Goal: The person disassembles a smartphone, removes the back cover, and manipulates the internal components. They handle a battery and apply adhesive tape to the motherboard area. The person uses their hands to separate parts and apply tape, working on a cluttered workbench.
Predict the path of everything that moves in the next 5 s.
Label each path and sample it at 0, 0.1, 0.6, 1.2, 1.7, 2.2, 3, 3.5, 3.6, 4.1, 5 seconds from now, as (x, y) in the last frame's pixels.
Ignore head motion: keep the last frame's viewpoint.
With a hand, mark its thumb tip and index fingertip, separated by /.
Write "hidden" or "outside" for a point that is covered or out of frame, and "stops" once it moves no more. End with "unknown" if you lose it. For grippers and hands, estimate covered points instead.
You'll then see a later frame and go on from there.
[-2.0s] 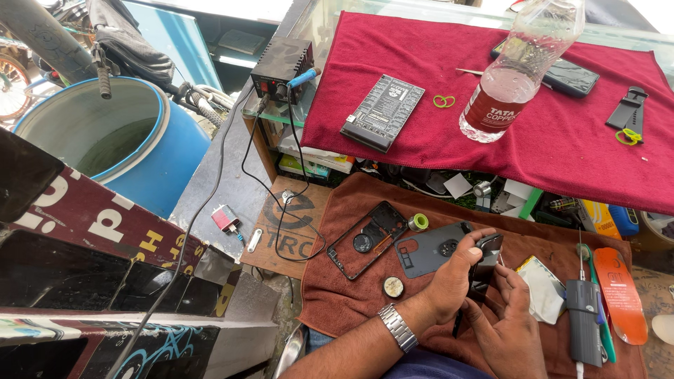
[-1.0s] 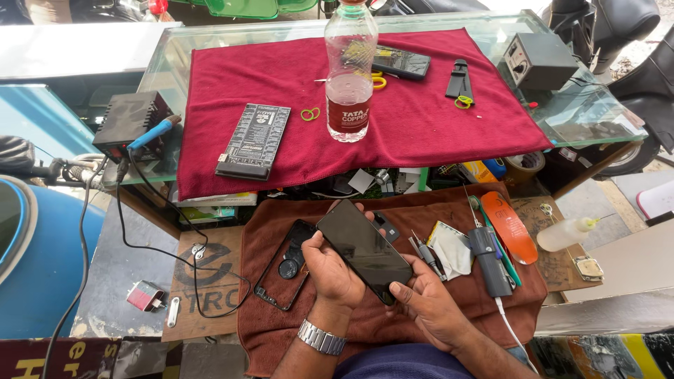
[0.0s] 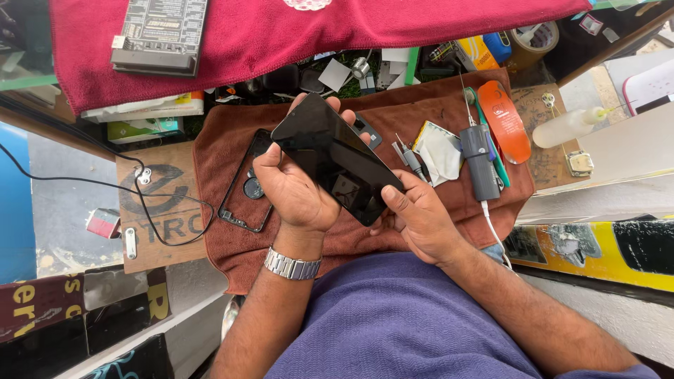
opened smartphone with orange flex cables: (337, 159) (338, 159) (352, 155) (356, 159) (350, 211) (373, 179) (388, 164) (389, 157) (391, 154) (387, 156) (388, 164)
left hand: (271, 142)/(304, 93) (275, 142)/(308, 94) (294, 128)/(324, 91) (283, 126)/(305, 128) (299, 131)/(315, 169) (330, 144)/(367, 109) (378, 149)/(369, 119) (372, 165)/(358, 107) (384, 178)/(353, 103) (376, 148)/(363, 114) (370, 148)/(370, 133)
right hand: (389, 187)/(373, 184) (383, 195)/(373, 185) (382, 193)/(377, 179) (381, 189)/(385, 179) (363, 249)/(370, 173) (366, 224)/(395, 161) (368, 208)/(417, 150) (374, 202)/(425, 148) (377, 200)/(426, 147) (376, 200)/(425, 148) (377, 207)/(425, 152)

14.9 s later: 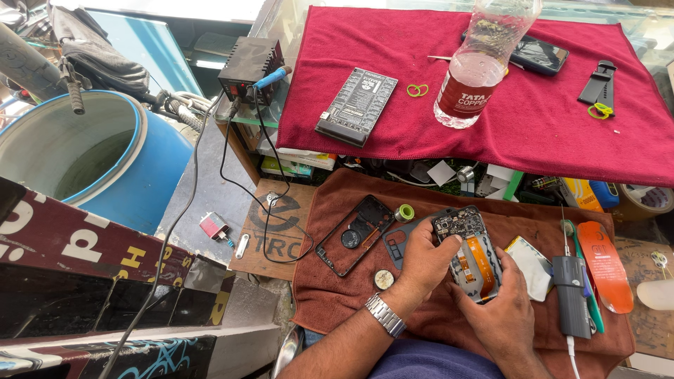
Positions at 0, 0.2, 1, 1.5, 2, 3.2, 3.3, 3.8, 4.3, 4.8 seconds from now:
opened smartphone with orange flex cables: (468, 254) (468, 254) (458, 251) (418, 242) (424, 240) (444, 260) (444, 260) (443, 260) (445, 260) (449, 259)
yellow-edged phone battery: (529, 262) (529, 262) (529, 262) (529, 262) (529, 262) (520, 266) (520, 265) (524, 261) (530, 253) (566, 262)
white paper sheet: (533, 272) (533, 272) (533, 272) (533, 272) (533, 272) (519, 277) (519, 276) (519, 276) (504, 257) (489, 252)
left hand: (458, 237)/(459, 223) (460, 238)/(459, 223) (445, 228)/(443, 219) (394, 213)/(416, 206) (390, 206)/(422, 198) (415, 220)/(451, 219) (414, 220)/(452, 219) (415, 220)/(452, 221) (416, 221)/(452, 221) (421, 220)/(460, 223)
right hand: (451, 288)/(500, 252) (452, 288)/(502, 252) (476, 272)/(508, 246) (545, 267)/(567, 254) (520, 274)/(520, 265) (509, 281)/(533, 240) (509, 282)/(533, 241) (511, 272)/(540, 232) (509, 257)/(540, 240) (557, 259)/(565, 246)

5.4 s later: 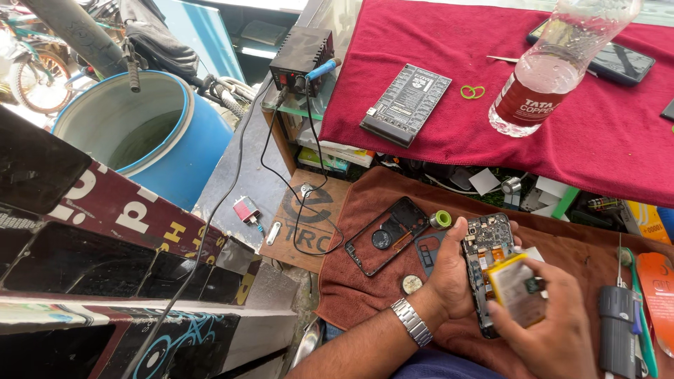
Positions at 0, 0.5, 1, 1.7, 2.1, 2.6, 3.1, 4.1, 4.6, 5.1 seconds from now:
opened smartphone with orange flex cables: (493, 270) (502, 276) (500, 273) (505, 276) (502, 277) (504, 280) (507, 285) (500, 271) (506, 278) (506, 280)
yellow-edged phone battery: (517, 292) (507, 288) (504, 295) (509, 298) (507, 296) (509, 299) (509, 304) (512, 293) (513, 296) (513, 298)
left hand: (458, 220)/(506, 232) (467, 224)/(517, 234) (469, 226)/(516, 227) (478, 229)/(520, 240) (478, 229)/(519, 243) (485, 235)/(526, 245) (496, 249)/(532, 247) (470, 230)/(516, 233) (485, 240)/(523, 240) (491, 246)/(525, 249)
right hand: (499, 307)/(536, 263) (482, 307)/(524, 254) (477, 313)/(519, 259) (483, 315)/(522, 263) (481, 313)/(523, 262) (479, 315)/(522, 265) (482, 318)/(524, 267) (481, 310)/(529, 263) (484, 311)/(523, 265) (486, 318)/(520, 268)

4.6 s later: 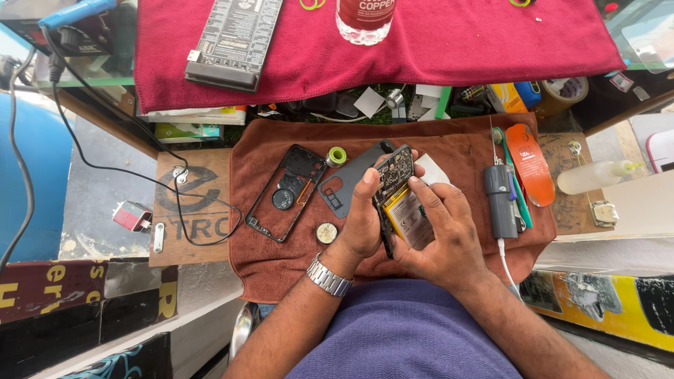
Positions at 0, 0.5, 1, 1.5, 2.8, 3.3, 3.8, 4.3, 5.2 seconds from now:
opened smartphone with orange flex cables: (402, 201) (403, 204) (399, 204) (402, 208) (395, 210) (397, 211) (401, 216) stops
yellow-edged phone battery: (410, 219) (410, 221) (404, 222) (404, 227) (459, 166) (444, 175) stops
left hand: (369, 172)/(410, 157) (376, 176)/(414, 166) (372, 176)/(410, 163) (374, 170)/(414, 161) (390, 179)/(396, 172) (401, 183)/(401, 175) (402, 189)/(407, 182) (397, 189)/(405, 187) (399, 192)/(402, 189)
right hand: (393, 240)/(414, 183) (397, 245)/(413, 186) (391, 245)/(411, 187) (393, 245)/(413, 187) (440, 180)/(472, 148) (422, 194)/(430, 175) (412, 199)/(415, 191) stops

